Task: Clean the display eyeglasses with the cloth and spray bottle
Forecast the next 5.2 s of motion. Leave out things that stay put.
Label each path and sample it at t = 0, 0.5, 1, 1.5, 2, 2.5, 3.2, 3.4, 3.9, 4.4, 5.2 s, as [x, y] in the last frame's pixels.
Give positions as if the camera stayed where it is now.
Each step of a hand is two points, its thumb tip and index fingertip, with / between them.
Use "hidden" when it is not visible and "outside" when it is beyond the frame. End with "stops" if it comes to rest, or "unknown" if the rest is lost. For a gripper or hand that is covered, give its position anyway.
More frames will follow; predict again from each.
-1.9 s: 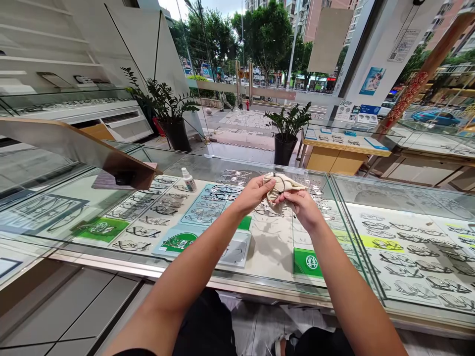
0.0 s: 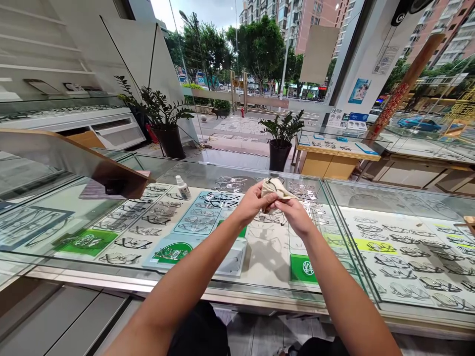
beige cleaning cloth: [277, 189] [276, 188] [279, 187] [274, 190] [268, 219] [268, 238] [271, 218] [273, 215] [270, 219] [271, 220] [272, 213]
thin black round eyeglasses: [273, 193] [273, 192] [276, 191] [278, 192] [293, 204] [271, 216] [273, 197] [281, 195] [277, 195] [276, 196] [284, 195]
left hand: [278, 194]/[275, 191] [279, 194]/[276, 192] [280, 190]/[275, 192] [267, 176]/[273, 184] [273, 196]/[274, 209] [273, 227]/[263, 226] [281, 199]/[276, 206] [283, 204]/[278, 208] [283, 201]/[272, 208] [282, 201]/[273, 207] [277, 196]/[274, 203]
right hand: [275, 201]/[271, 207] [276, 201]/[273, 205] [277, 200]/[273, 203] [281, 198]/[278, 202] [293, 225]/[293, 231] [285, 218]/[284, 225] [278, 193]/[280, 196] [284, 193]/[287, 198] [281, 194]/[283, 198] [280, 195]/[281, 197] [288, 191]/[287, 195]

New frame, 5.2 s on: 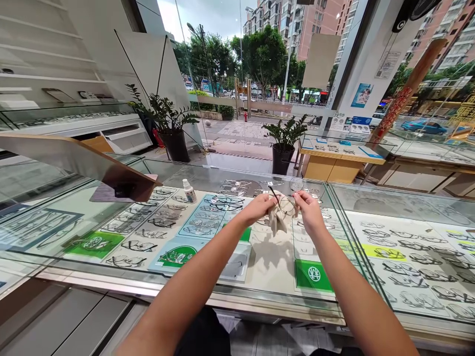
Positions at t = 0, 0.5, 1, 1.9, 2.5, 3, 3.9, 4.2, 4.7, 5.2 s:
beige cleaning cloth: [278, 217] [273, 206] hidden hidden [270, 210] [266, 217] [262, 225] [265, 221] stops
thin black round eyeglasses: [289, 198] [279, 208] [274, 213] [276, 213] [274, 214] [270, 212] [265, 216] [269, 215] stops
left hand: [283, 199]/[280, 206] [270, 189]/[275, 200] unknown
right hand: [293, 194]/[292, 198] [285, 202]/[285, 206] [279, 210]/[282, 215] [280, 211]/[283, 215] [278, 211]/[282, 217] [281, 211]/[276, 212] [276, 221]/[269, 222] [277, 220]/[273, 220] stops

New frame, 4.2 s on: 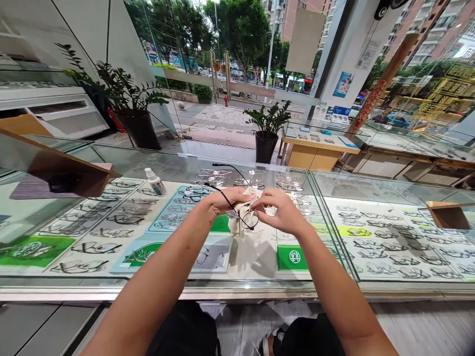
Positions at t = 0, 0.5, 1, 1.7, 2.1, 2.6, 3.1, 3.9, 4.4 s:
beige cleaning cloth: [243, 213] [242, 212] [242, 214] [253, 199] [261, 199] [265, 206] [264, 210] [259, 206] [264, 208]
thin black round eyeglasses: [247, 207] [248, 207] [250, 206] [282, 176] [273, 191] stops
left hand: [257, 198]/[257, 206] [259, 198]/[258, 205] [258, 206]/[254, 207] [256, 185]/[255, 197] [266, 193]/[263, 201] [277, 204]/[272, 204] [271, 191]/[270, 204] [272, 198]/[273, 196] [271, 198]/[271, 200]
right hand: [256, 211]/[252, 211] [255, 213]/[250, 212] [255, 211]/[252, 211] [286, 180]/[288, 184] [279, 183]/[280, 186] [271, 187]/[272, 188] stops

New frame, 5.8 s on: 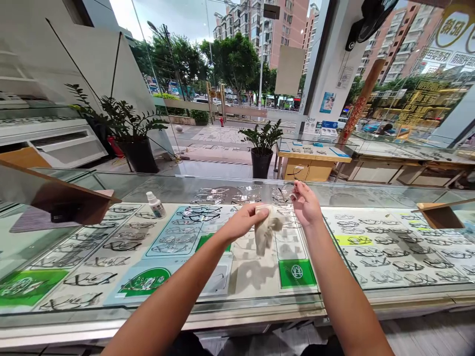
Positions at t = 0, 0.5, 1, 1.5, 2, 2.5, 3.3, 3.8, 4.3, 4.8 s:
beige cleaning cloth: [267, 227] [273, 260] stops
thin black round eyeglasses: [286, 194] [284, 193] [268, 199] [267, 200] [270, 168] [267, 144] [265, 146] [265, 147] [269, 147] [268, 144]
left hand: [270, 210]/[268, 220] [277, 230]/[263, 240] [267, 212]/[260, 186] [265, 209]/[259, 193] [259, 176]/[244, 158] [258, 156]/[239, 131] [262, 158]/[238, 130] [262, 157]/[239, 134] [262, 155]/[244, 132] [263, 155]/[232, 128]
right hand: [297, 183]/[297, 183] [290, 186]/[287, 189] [275, 202]/[275, 205] [274, 202]/[275, 196] [277, 178]/[287, 163] [275, 154]/[293, 134] [277, 154]/[298, 138] [277, 155]/[293, 140] [279, 152]/[301, 137] [279, 152]/[300, 138]

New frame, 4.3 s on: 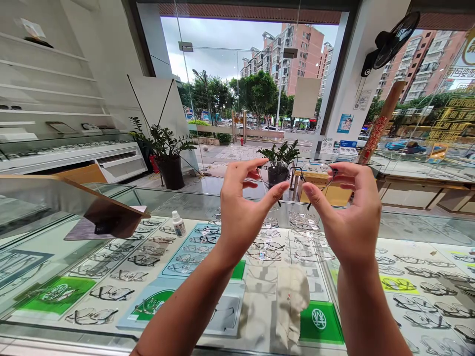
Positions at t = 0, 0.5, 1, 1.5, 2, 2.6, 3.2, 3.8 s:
thin black round eyeglasses: [295, 177] [294, 175] [289, 173] [285, 170] [285, 169] [287, 172] [298, 195] [293, 195]
left hand: [287, 186]/[270, 163] [288, 185]/[259, 159] [283, 181]/[256, 160] [280, 180]/[254, 159] [278, 180]/[255, 158] [279, 180]/[261, 159] [292, 197]/[288, 172] [290, 200]/[288, 170]
right hand: [307, 184]/[330, 167] [307, 184]/[328, 169] [299, 184]/[321, 168] [317, 170]/[314, 169] [318, 170]/[311, 169] [319, 173]/[314, 169] [304, 194]/[304, 200] [300, 197]/[297, 200]

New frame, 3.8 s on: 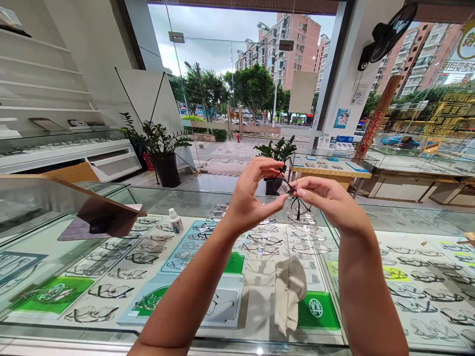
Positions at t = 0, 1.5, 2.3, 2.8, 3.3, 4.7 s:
thin black round eyeglasses: [290, 191] [269, 192] [264, 207] hidden hidden hidden
thin metal-frame eyeglasses: hidden hidden hidden [262, 211] [287, 180] [276, 230]
left hand: [286, 195]/[284, 165] [264, 192]/[266, 193] [264, 206]/[265, 209] [267, 205]/[268, 207] unknown
right hand: [297, 192]/[294, 195] [296, 174]/[302, 188] [293, 175]/[314, 196] [291, 175]/[313, 197] [294, 187]/[313, 210] [277, 228]/[282, 232]

